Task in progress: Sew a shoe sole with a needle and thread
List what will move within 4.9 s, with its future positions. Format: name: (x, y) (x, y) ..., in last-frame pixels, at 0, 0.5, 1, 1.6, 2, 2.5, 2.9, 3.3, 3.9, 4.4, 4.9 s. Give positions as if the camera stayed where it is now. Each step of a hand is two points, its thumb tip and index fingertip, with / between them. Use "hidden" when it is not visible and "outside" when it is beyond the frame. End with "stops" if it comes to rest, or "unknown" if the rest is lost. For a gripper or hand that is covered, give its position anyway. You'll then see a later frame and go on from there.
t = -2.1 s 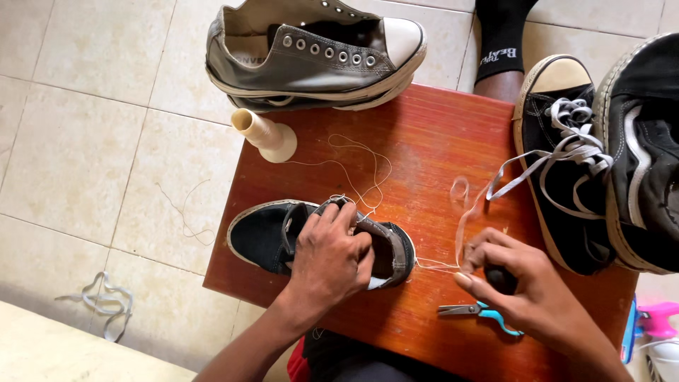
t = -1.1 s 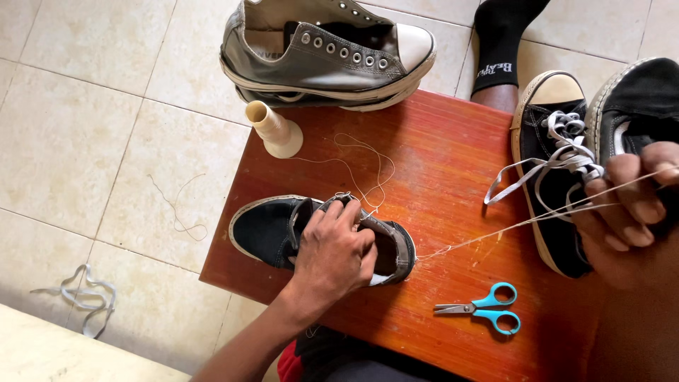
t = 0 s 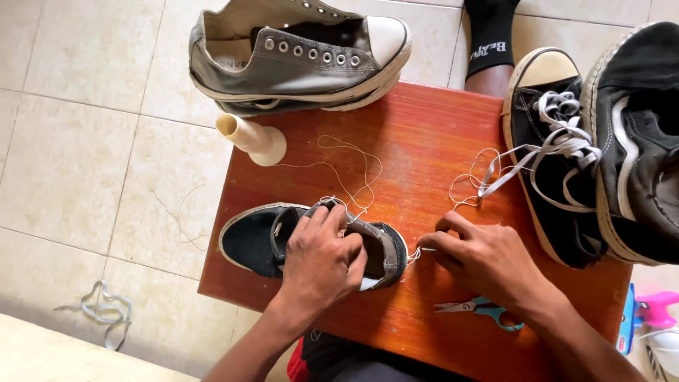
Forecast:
black low-top sneaker without laces: (312, 244) (312, 246) (331, 251) (312, 242) (316, 242) (318, 244) (318, 244) (328, 246) (343, 242) (333, 241) (334, 243)
black-handled stitching awl: (450, 258) (462, 263) (455, 270) (454, 273) (452, 274) (452, 274) (451, 272) (438, 303) (451, 267) (464, 295) (454, 299)
white sewing thread: (419, 253) (419, 257) (303, 204) (414, 259) (417, 261) (417, 260) (417, 259) (459, 235) (443, 266) (447, 260) (442, 264)
left hand: (360, 247)/(347, 257) (356, 236)/(336, 256) (278, 196)/(251, 187) (361, 246)/(361, 259) (374, 255)/(367, 248) (372, 253)/(344, 267) (371, 254)/(342, 267) (387, 262)/(358, 274) (366, 240)/(344, 254) (389, 275)/(387, 274) (389, 280)/(380, 276)
right hand: (438, 248)/(429, 246) (446, 264)/(451, 258) (439, 269)/(454, 268) (438, 274)/(450, 271) (447, 279)/(454, 275) (443, 277)/(451, 272) (444, 275)/(452, 268) (438, 301)/(446, 302) (424, 292)/(440, 258) (440, 296)/(435, 282) (432, 299)/(437, 295)

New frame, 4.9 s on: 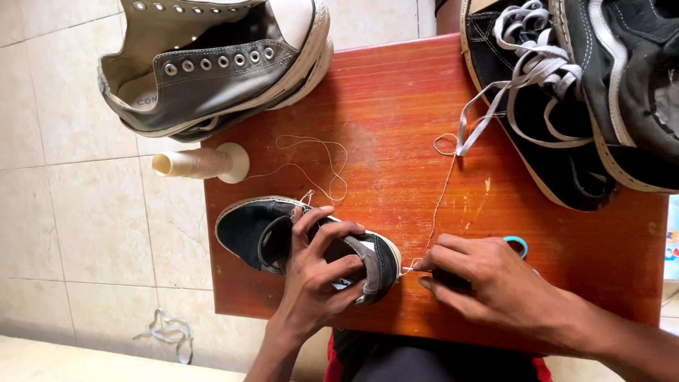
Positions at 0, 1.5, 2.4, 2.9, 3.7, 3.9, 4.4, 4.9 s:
black low-top sneaker without laces: (308, 249) (306, 248) (305, 248) (304, 248) (294, 246) (297, 249) (292, 248) (301, 250)
black-handled stitching awl: (448, 278) (445, 278) (443, 280) (443, 280) (423, 274) (430, 271) (420, 268) (427, 269)
white sewing thread: (430, 242) (428, 241) (429, 239) (429, 236) (433, 214) (435, 212) (426, 206) (435, 205)
left hand: (373, 274)/(362, 272) (374, 275)/(364, 271) (374, 273)/(364, 271) (375, 275)/(364, 271) (378, 269)/(366, 257) (373, 276)/(365, 259) (354, 254)/(349, 254) (360, 300)/(342, 288)
right hand: (424, 283)/(430, 277) (418, 282)/(419, 276) (416, 280)/(423, 278) (420, 280)/(426, 279) (405, 272)/(410, 272) (415, 275)/(412, 270) (405, 272)/(407, 267) (414, 272)/(417, 268)

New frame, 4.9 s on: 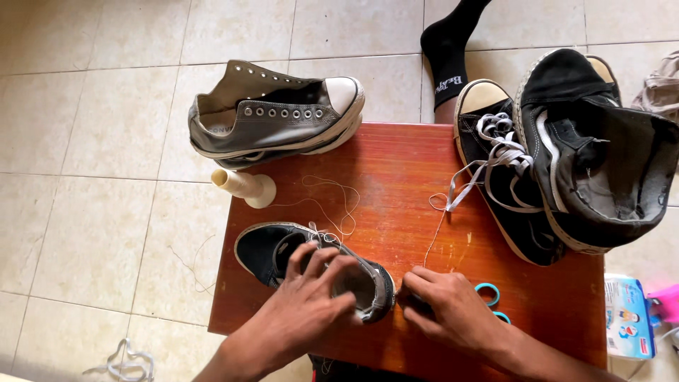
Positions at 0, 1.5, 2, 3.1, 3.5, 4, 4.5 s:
black-handled stitching awl: (418, 305) (417, 306) (416, 304) (456, 295) (429, 305) (452, 293) (449, 281)
white sewing thread: (429, 250) (428, 253) (426, 255) (415, 293) (412, 297) stops
left hand: (360, 322)/(345, 309) (369, 302)/(358, 298) (356, 299)/(358, 293) (362, 292)/(341, 294) (362, 291)/(336, 299) (356, 292)/(333, 305) (353, 293)/(330, 305)
right hand: (407, 307)/(410, 302) (406, 306)/(407, 300) (410, 302)/(411, 297) (428, 313)/(446, 296) (418, 307)/(413, 300) (423, 302)/(449, 307) (421, 286)/(423, 298)

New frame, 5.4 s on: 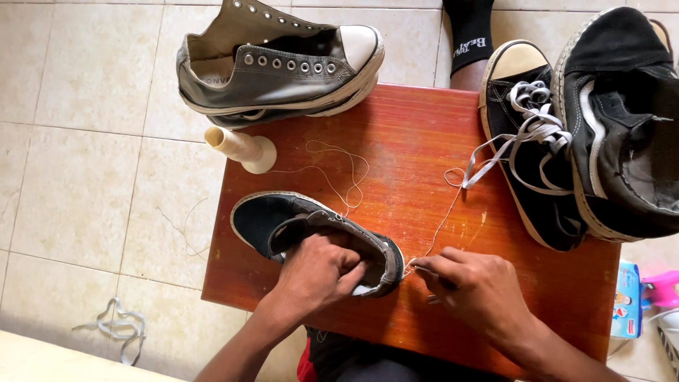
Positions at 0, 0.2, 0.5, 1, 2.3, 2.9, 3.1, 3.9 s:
black-handled stitching awl: (443, 280) (433, 284) (433, 282) (512, 283) (433, 257) (453, 276) stops
white sewing thread: (412, 265) (412, 268) (410, 270) (437, 271) (408, 257) (340, 241) (333, 240) (317, 188)
left hand: (362, 264)/(334, 279) (362, 262)/(334, 279) (360, 263)/(334, 280) (360, 262)/(335, 279) (361, 261)/(338, 279) (317, 236)/(298, 268) (293, 234)/(275, 246) (299, 247)/(290, 168)
right hand: (419, 271)/(417, 264) (412, 274)/(412, 266) (413, 275)/(416, 272) (494, 275)/(496, 292) (409, 254)/(408, 249) (440, 283)/(455, 278) (447, 283)/(455, 278) (429, 288)/(452, 278)

